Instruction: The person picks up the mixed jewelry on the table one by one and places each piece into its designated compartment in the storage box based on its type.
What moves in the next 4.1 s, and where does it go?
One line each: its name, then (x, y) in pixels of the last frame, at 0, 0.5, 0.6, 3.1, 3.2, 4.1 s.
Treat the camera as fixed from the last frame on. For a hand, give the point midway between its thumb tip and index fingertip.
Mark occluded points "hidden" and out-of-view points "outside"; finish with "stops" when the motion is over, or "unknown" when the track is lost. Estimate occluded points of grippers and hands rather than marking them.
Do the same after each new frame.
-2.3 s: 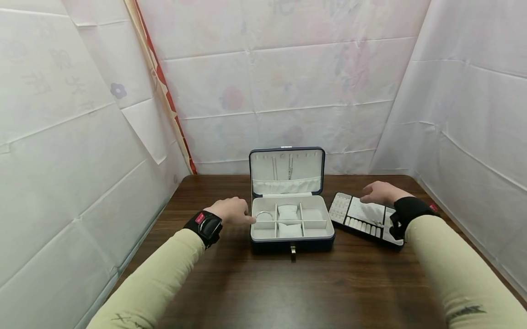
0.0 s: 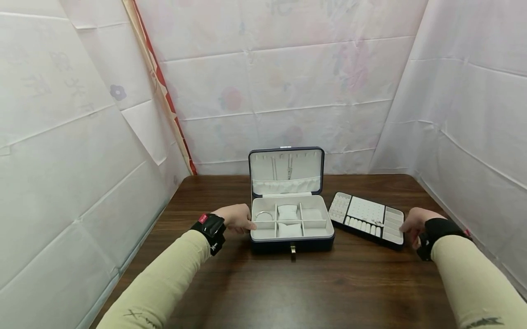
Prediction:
left hand: (246, 231) (245, 231) (245, 231) (245, 231) (245, 230) (246, 204)

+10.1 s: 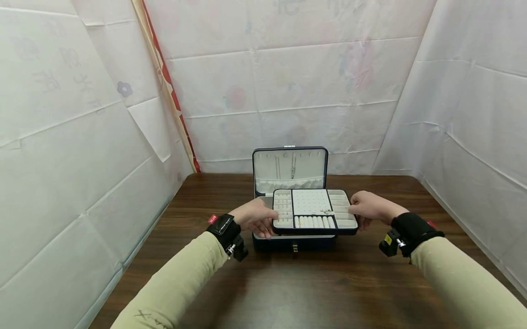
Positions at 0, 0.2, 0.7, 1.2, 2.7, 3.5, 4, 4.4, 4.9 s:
white jewelry organizer tray with navy rim: (314, 210) (311, 211) (304, 210) (299, 211) (294, 212) stops
left hand: (268, 225) (263, 226) (254, 224) (249, 224) (244, 229) stops
right hand: (346, 214) (343, 213) (337, 212) (331, 212) (326, 213) stops

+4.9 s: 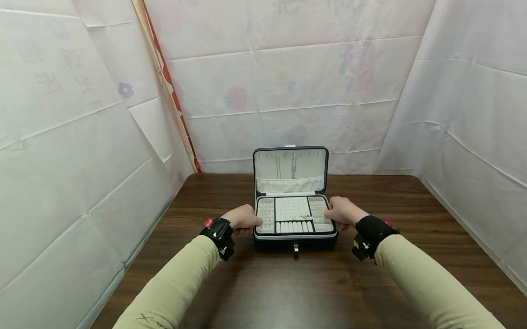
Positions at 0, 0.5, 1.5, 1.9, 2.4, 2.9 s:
left hand: (245, 228) (244, 228) (247, 229) (248, 228) (247, 195) (240, 160)

